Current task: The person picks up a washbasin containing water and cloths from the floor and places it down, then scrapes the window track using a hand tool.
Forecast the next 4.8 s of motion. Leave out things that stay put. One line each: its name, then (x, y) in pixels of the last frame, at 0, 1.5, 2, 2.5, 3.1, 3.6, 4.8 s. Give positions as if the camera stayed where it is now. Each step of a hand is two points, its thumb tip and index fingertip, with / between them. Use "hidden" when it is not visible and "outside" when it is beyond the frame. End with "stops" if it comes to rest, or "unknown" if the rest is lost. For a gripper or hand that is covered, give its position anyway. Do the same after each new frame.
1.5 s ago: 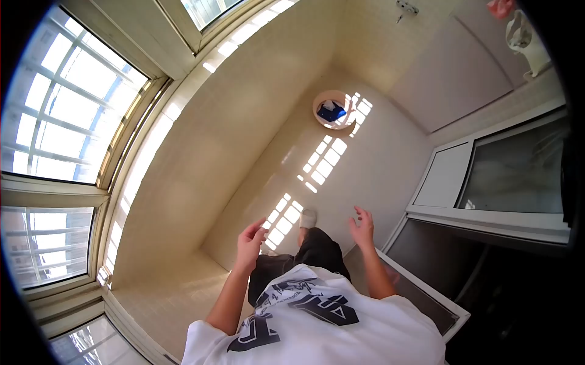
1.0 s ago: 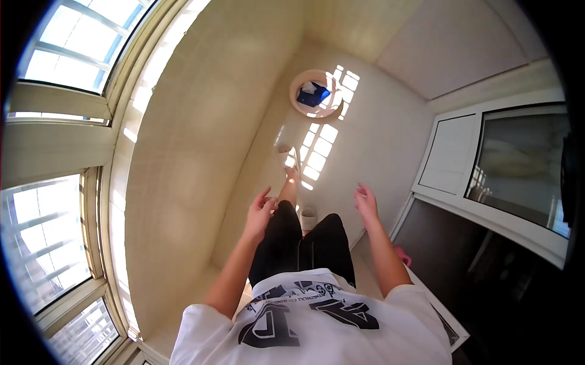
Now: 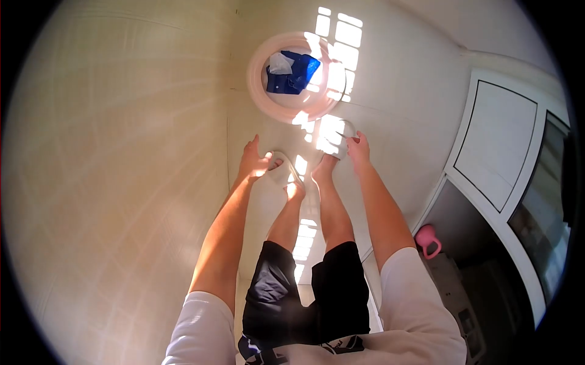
pink plastic washbasin: (296, 78) (423, 158) outside outside outside outside outside
blue cloth: (294, 76) (405, 139) (449, 360) outside outside outside outside
white cloth: (281, 64) (397, 106) (460, 360) outside outside outside outside
left hand: (270, 153)/(256, 134) (280, 143)/(287, 151) (451, 358)/(436, 358) outside outside outside outside
right hand: (346, 138)/(357, 132) (422, 196)/(421, 192) (418, 355)/(416, 347) outside outside outside outside

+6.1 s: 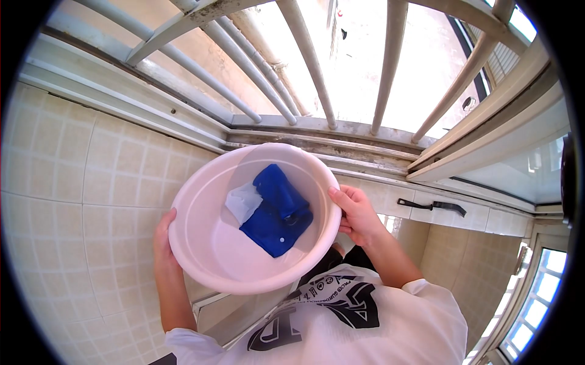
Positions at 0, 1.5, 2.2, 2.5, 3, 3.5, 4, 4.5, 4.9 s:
pink plastic washbasin: (256, 219) (249, 232) (253, 215) (253, 215) (253, 215) (251, 216) (253, 216) (251, 226) (251, 231)
blue cloth: (279, 212) (272, 224) (279, 207) (280, 206) (280, 206) (277, 208) (279, 207) (274, 218) (273, 220)
white cloth: (243, 203) (235, 221) (242, 201) (245, 199) (245, 199) (242, 200) (244, 199) (236, 217) (237, 226)
left hand: (173, 209)/(187, 207) (172, 240)/(187, 234) (167, 209)/(182, 207) (167, 209)/(182, 206) (168, 208)/(182, 206) (167, 207)/(182, 205) (168, 211)/(182, 208) (177, 237)/(191, 231) (182, 246)/(197, 239)
right hand: (331, 188)/(323, 196) (312, 202)/(307, 210) (324, 183)/(317, 193) stops

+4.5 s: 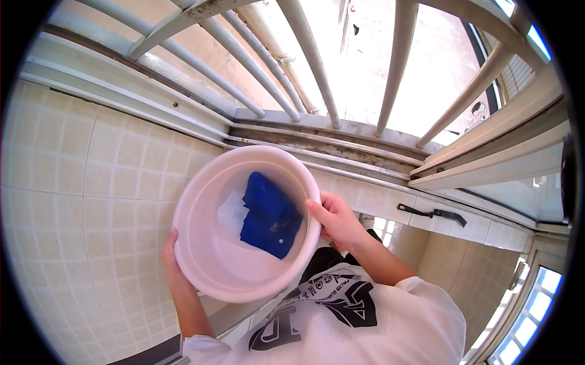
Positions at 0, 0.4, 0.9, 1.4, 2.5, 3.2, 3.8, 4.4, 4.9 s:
pink plastic washbasin: (247, 224) (247, 228) (251, 232) (251, 235) (252, 214) (247, 228) (246, 230) (251, 214) (254, 214)
blue cloth: (271, 216) (270, 218) (272, 220) (271, 223) (281, 204) (268, 220) (268, 218) (280, 202) (283, 203)
white cloth: (232, 214) (233, 221) (237, 224) (234, 230) (244, 196) (230, 225) (230, 225) (244, 199) (245, 198)
left hand: (174, 230)/(188, 224) (179, 238)/(194, 232) (186, 244)/(199, 239) (180, 245)/(196, 238) (165, 204)/(179, 200) (180, 241)/(196, 233) (173, 241)/(189, 231) (164, 209)/(179, 204) (164, 203)/(179, 199)
right hand: (307, 201)/(302, 208) (301, 208)/(298, 216) (302, 211)/(299, 217) (307, 212)/(303, 218) (326, 185)/(317, 194) (301, 212)/(299, 217) (305, 206)/(303, 214) (325, 182)/(316, 188) (330, 184)/(321, 190)

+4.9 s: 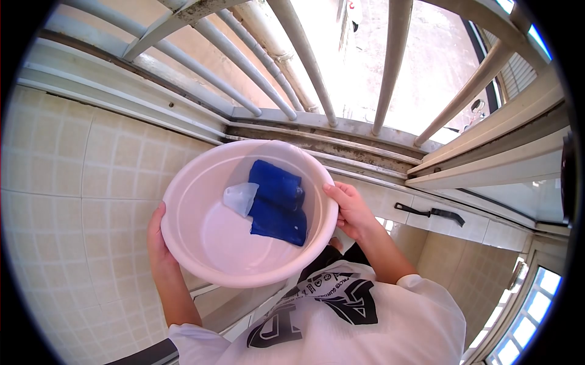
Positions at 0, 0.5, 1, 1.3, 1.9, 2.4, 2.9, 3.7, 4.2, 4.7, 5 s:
pink plastic washbasin: (250, 214) (250, 214) (250, 214) (250, 214) (251, 212) (250, 212) (249, 222) (243, 238) (258, 243) (282, 251) (303, 255)
blue cloth: (278, 203) (278, 203) (278, 203) (278, 202) (279, 203) (278, 202) (277, 208) (256, 232) (271, 237) (288, 240) (308, 245)
white cloth: (240, 198) (240, 198) (241, 198) (241, 198) (241, 198) (241, 197) (240, 205) (234, 253) (257, 262) (281, 264) (302, 264)
left hand: (161, 203)/(176, 198) (161, 203)/(176, 198) (161, 203)/(176, 198) (161, 201)/(176, 197) (161, 200)/(175, 196) (160, 198)/(175, 194) (169, 227)/(181, 219) (204, 273)/(200, 260) (230, 281)/(228, 272) (257, 284)/(255, 278) (275, 277)/(276, 273)
right hand: (325, 184)/(316, 189) (326, 183)/(319, 192) (325, 182)/(320, 191) (326, 182)/(321, 191) (327, 182)/(320, 191) (328, 181)/(321, 190) (318, 192)/(310, 198) (278, 229)/(275, 225) (284, 227)/(281, 223) (318, 240)/(317, 233) (337, 251)/(336, 244)

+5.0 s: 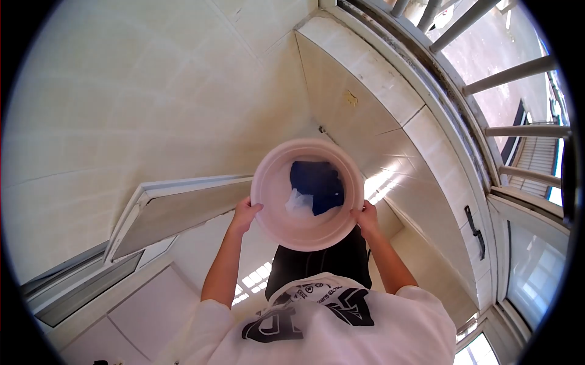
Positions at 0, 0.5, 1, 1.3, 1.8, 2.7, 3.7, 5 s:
pink plastic washbasin: (307, 194) (319, 190) (313, 178) (307, 182) stops
blue cloth: (317, 185) (321, 181) (317, 171) (311, 178) stops
white cloth: (300, 203) (303, 185) (301, 172) (302, 185) stops
black crevice brush: (475, 232) (475, 232) (475, 232) (475, 232) (475, 232) (475, 232) (453, 110) (475, 141)
left hand: (261, 206)/(264, 200) (259, 221)/(262, 220) (259, 239)/(262, 238) (259, 236)/(262, 236) (262, 235)/(266, 233) (376, 237)/(384, 231) (465, 114)/(467, 106) (487, 133)/(488, 135)
right hand: (352, 211)/(351, 202) (336, 213)/(338, 208) (322, 201)/(324, 199) (310, 203)/(309, 203) (320, 211)/(321, 208) (479, 271)/(488, 266) (489, 232)/(504, 220) (513, 216)/(520, 214)

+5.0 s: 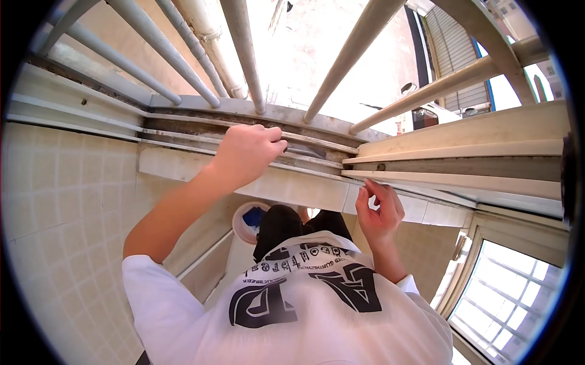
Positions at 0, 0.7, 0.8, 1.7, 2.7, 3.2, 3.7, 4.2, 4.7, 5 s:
black crevice brush: (287, 149) (292, 149) (254, 143) (259, 144) (252, 144) (259, 144) (227, 133) (267, 142) (248, 141) (302, 151)
left hand: (274, 149)/(276, 149) (279, 152)/(280, 147) (253, 145)/(254, 142) (252, 145)/(249, 142) (245, 148)/(244, 145) (245, 145)/(243, 141) (223, 135)/(222, 135) (262, 141)/(261, 139) (244, 142)/(242, 140) (292, 149)/(289, 147)
right hand: (364, 186)/(369, 180) (364, 188)/(366, 175) (364, 188)/(366, 175) (364, 188)/(364, 175) (363, 187)/(362, 175) (361, 189)/(360, 173) (350, 189)/(351, 173) (313, 196)/(317, 170) (280, 182)/(283, 166) (304, 183)/(308, 165)

